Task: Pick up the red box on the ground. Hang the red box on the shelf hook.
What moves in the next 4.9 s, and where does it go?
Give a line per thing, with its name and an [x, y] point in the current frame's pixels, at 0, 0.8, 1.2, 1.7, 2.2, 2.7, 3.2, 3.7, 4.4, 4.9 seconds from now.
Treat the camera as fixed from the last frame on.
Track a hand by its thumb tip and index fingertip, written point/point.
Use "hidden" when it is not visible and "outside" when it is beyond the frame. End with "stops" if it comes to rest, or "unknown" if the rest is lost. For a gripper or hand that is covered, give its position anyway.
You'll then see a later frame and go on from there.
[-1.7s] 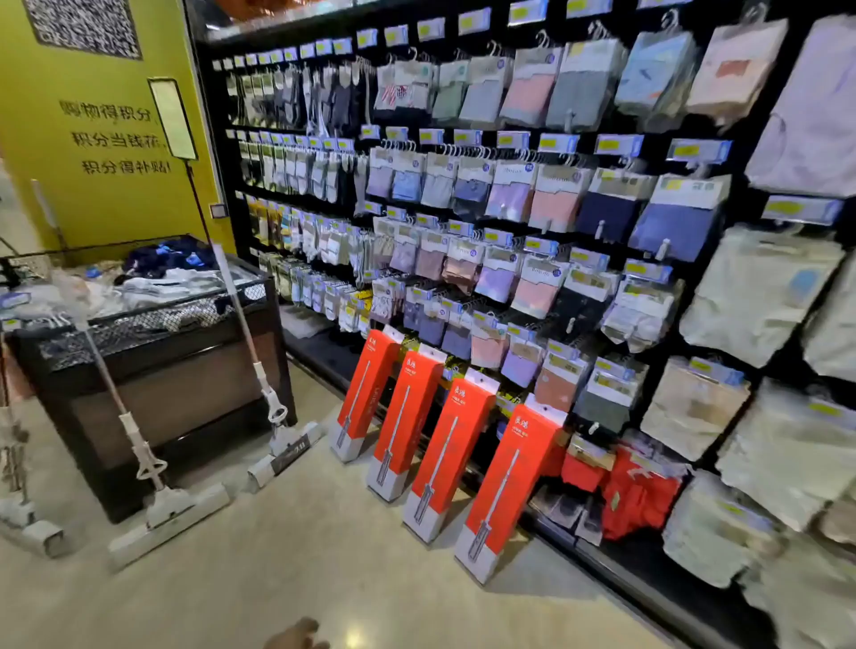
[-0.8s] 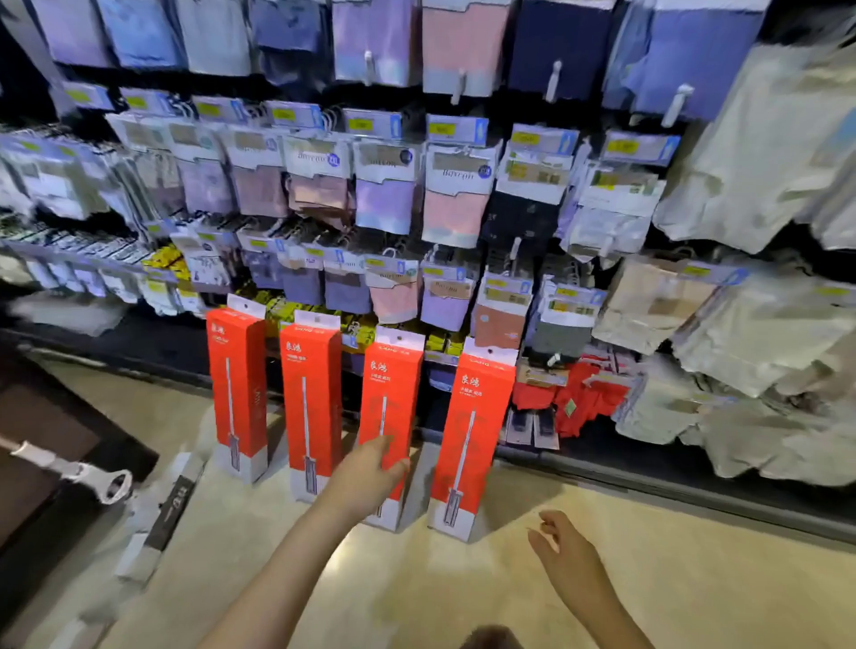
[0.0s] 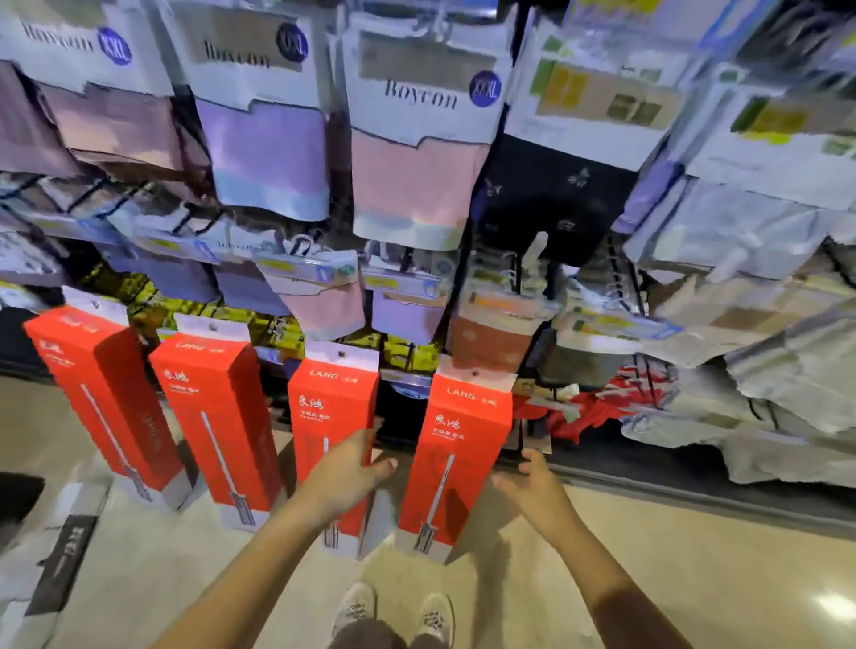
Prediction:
tall red mop box: [449, 468] [450, 472] [447, 480] [461, 517] outside outside hidden hidden hidden hidden
left hand: [392, 460]/[381, 437] [449, 431]/[444, 387] [434, 462]/[427, 406] [446, 518]/[453, 439] outside unknown
right hand: [490, 476]/[519, 451] [476, 444]/[495, 407] [468, 474]/[491, 430] [488, 540]/[522, 483] outside unknown

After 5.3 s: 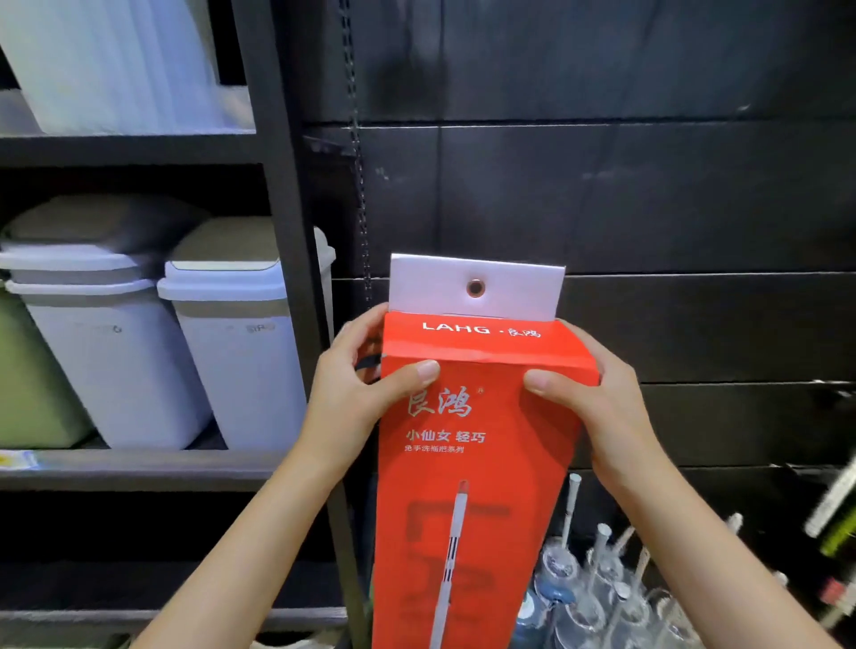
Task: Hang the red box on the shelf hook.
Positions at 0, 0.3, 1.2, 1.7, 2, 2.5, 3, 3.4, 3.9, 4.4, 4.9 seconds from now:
tall red mop box: [464, 515] [480, 366] [494, 169] [477, 96] [475, 60] [462, 13] outside outside [456, 40] [453, 80] [445, 95]
left hand: [434, 368]/[408, 306] [447, 257]/[426, 223] [456, 23]/[457, 20] outside outside outside outside outside outside outside outside
right hand: [530, 381]/[525, 322] [532, 264]/[527, 233] [545, 36]/[530, 35] outside outside outside outside outside outside outside outside

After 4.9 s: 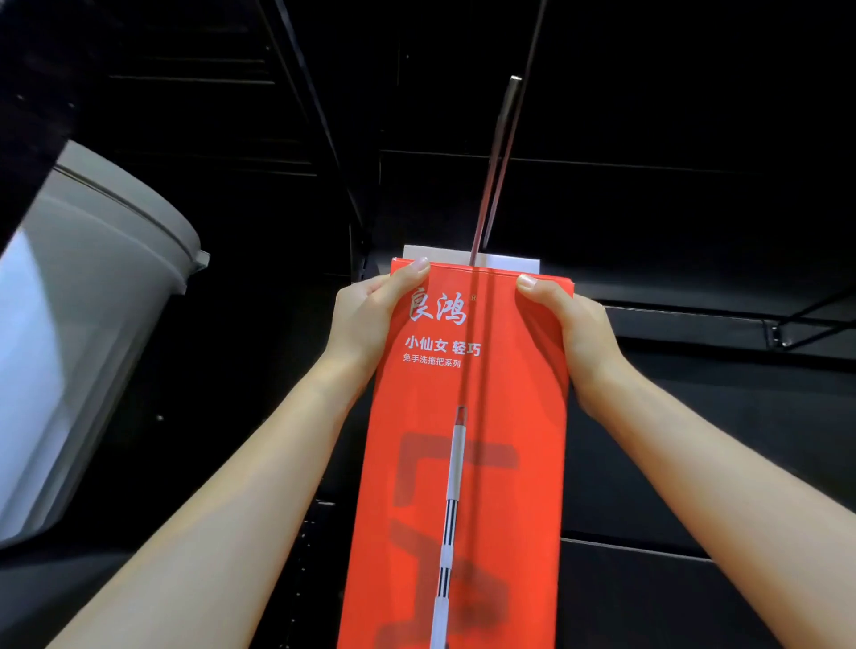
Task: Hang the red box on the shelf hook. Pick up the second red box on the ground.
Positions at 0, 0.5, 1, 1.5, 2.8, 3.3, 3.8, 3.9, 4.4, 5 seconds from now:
tall red mop box: [455, 522] [453, 509] [448, 512] [455, 518] [442, 622] [443, 638] outside outside hidden hidden
left hand: [427, 264]/[438, 293] [428, 286]/[435, 307] [430, 304]/[435, 330] [439, 313]/[442, 339] [378, 629]/[392, 625] outside outside unknown
right hand: [517, 281]/[503, 300] [503, 301]/[496, 319] [497, 317]/[491, 333] [503, 327]/[502, 337] outside/[487, 638] outside unknown

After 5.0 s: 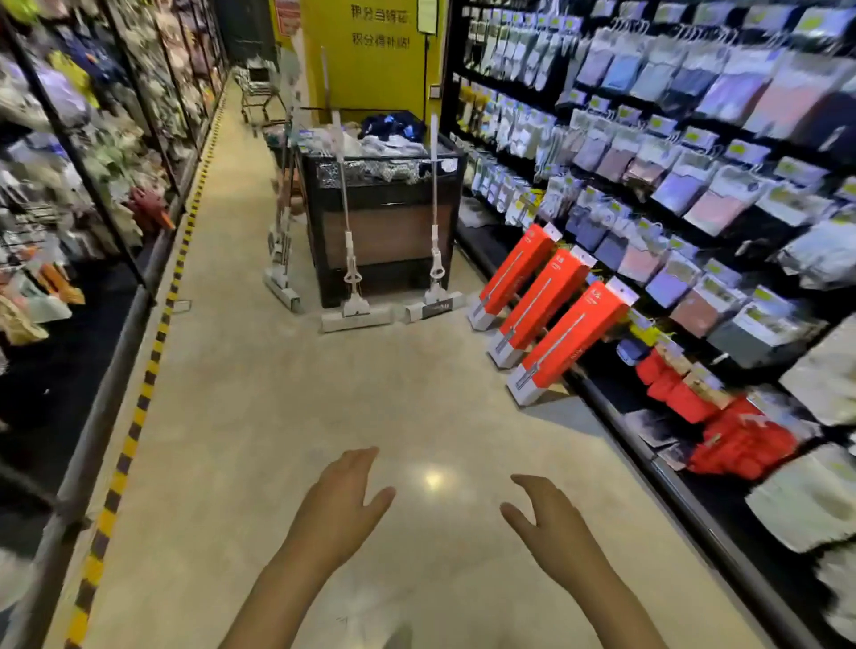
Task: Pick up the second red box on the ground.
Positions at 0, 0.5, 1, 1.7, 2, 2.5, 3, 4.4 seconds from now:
tall red mop box: [568, 343] [568, 343] [568, 343] [568, 343] [568, 343] [568, 343] [574, 344] [577, 313]
left hand: [393, 479]/[376, 437] [457, 313]/[447, 298] [556, 255]/[550, 246] [566, 228]/[566, 226] [580, 239]/[582, 241] [595, 280]/[597, 278] [595, 292]/[606, 285] [592, 237]/[618, 243]
right hand: [503, 499]/[510, 470] [560, 347]/[568, 340] [611, 299]/[619, 300] [620, 269]/[629, 274] [606, 275]/[615, 283] [606, 294]/[619, 295] [602, 301]/[621, 301] [589, 255]/[617, 265]

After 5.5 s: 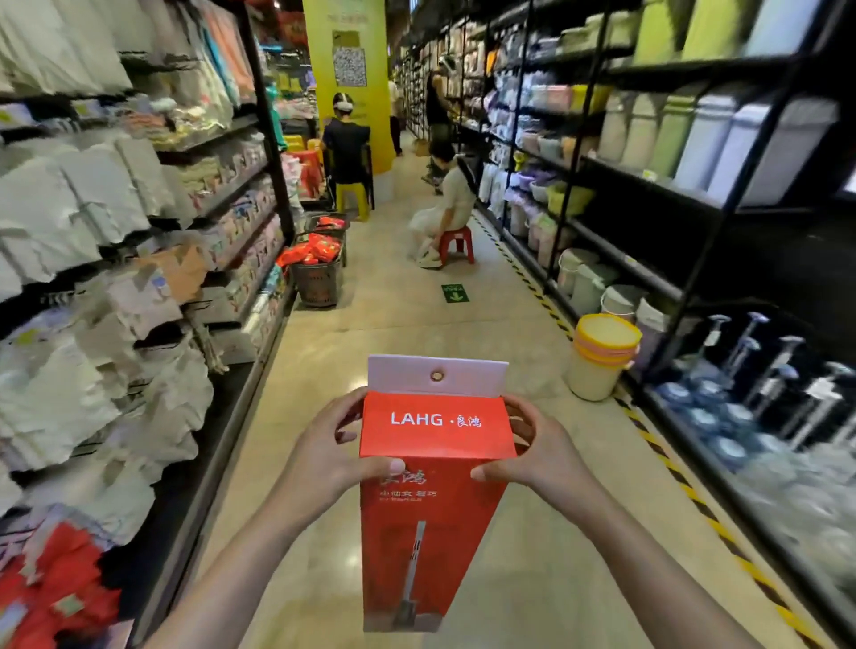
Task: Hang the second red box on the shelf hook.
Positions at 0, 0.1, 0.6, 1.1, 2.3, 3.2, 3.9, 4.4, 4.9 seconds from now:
tall red mop box: [425, 506] [469, 483] [568, 401] [610, 325] [712, 241] [828, 181] outside outside outside
left hand: [407, 468]/[387, 387] [468, 435]/[446, 360] [571, 318]/[563, 283] [612, 246]/[615, 215] [716, 157]/[731, 146] [832, 95]/[848, 85] outside outside outside
right hand: [473, 484]/[484, 402] [522, 457]/[536, 382] [615, 338]/[633, 303] [643, 264]/[670, 239] [735, 166]/[774, 159] outside outside outside outside

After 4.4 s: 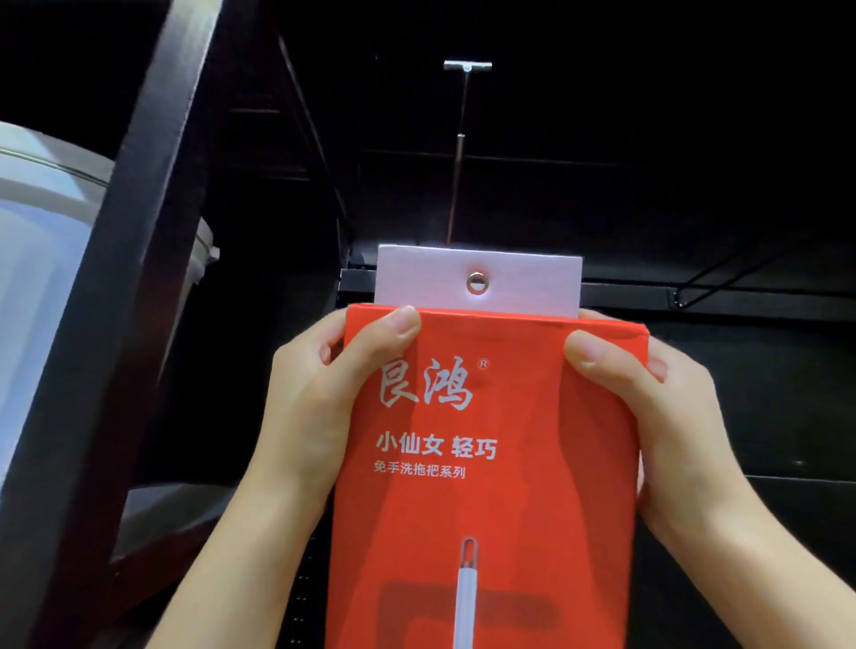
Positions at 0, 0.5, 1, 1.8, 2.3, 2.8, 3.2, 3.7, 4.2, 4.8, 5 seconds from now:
tall red mop box: [479, 569] [464, 436] [464, 394] [450, 377] [459, 370] [451, 405] [447, 421] [441, 433] [439, 448] [433, 445] [431, 445]
left hand: [409, 326]/[419, 334] [399, 149]/[414, 195] [410, 130]/[421, 169] [407, 128]/[420, 174] [409, 117]/[427, 171] [416, 184]/[431, 229] [416, 229]/[425, 264] [413, 263]/[422, 289] [414, 262]/[420, 291] [406, 257]/[404, 298] [407, 258]/[405, 302]
right hand: [575, 351]/[545, 313] [559, 172]/[530, 194] [555, 145]/[526, 167] [532, 155]/[503, 181] [528, 150]/[493, 192] [512, 208]/[482, 240] [493, 248]/[475, 270] [483, 274]/[470, 293] [481, 272]/[469, 294] stops

